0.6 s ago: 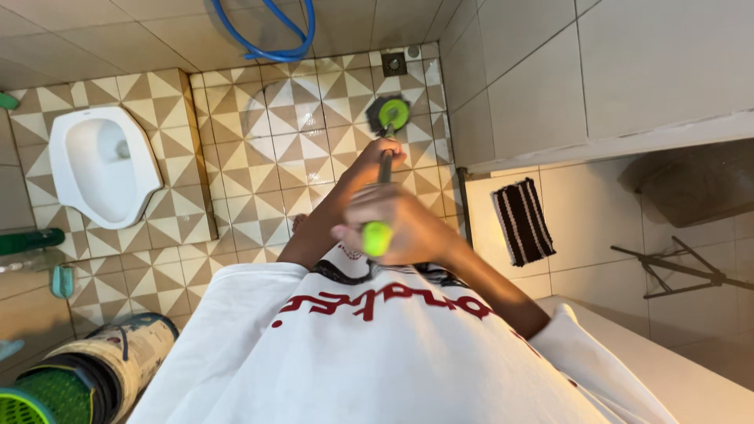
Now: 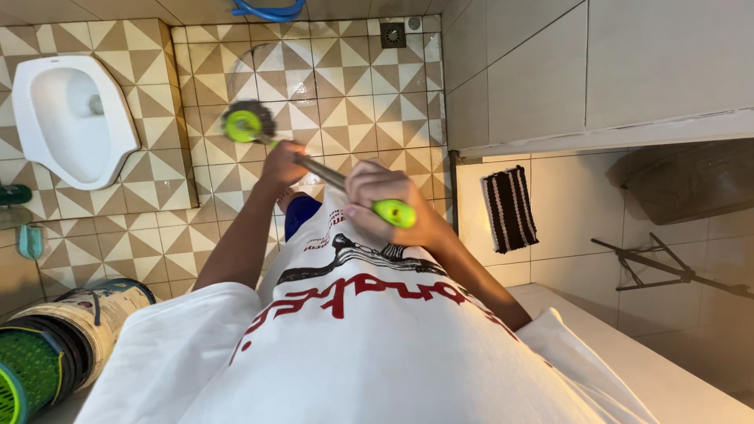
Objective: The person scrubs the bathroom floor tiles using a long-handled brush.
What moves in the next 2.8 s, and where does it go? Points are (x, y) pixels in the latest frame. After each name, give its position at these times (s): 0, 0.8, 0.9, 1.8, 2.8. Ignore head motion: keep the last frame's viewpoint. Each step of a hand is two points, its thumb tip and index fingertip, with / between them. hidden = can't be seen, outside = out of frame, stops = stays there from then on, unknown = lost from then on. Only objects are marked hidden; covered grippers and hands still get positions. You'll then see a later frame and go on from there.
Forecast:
long-handled brush with green head and grip: (309, 165) (392, 152) (391, 153) (406, 143) (330, 154)
left hand: (308, 169)/(302, 167) (400, 148)/(393, 140) (395, 151)/(386, 143) (408, 135)/(414, 134) (321, 153)/(330, 151)
right hand: (347, 214)/(371, 219) (349, 216)/(384, 227) (355, 216)/(388, 230) (398, 196)/(432, 214) (372, 198)/(388, 211)

